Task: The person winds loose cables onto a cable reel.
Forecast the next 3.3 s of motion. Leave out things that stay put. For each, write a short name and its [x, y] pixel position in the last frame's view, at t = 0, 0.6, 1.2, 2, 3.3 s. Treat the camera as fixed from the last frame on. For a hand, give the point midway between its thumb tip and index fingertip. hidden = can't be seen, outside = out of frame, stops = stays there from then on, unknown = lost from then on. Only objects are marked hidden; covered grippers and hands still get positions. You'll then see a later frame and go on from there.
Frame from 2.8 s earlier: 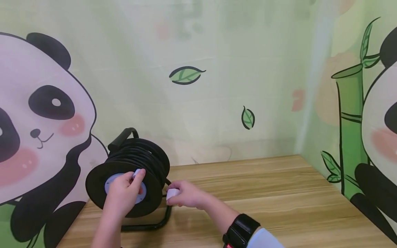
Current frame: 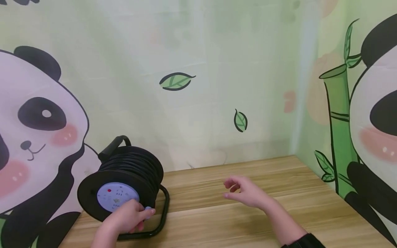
black cable with white plug: hidden hidden hidden [83, 172] [104, 164]
left hand: [151, 211] [141, 220] [125, 223] [103, 214] [90, 196]
right hand: [219, 185] [231, 188] stops

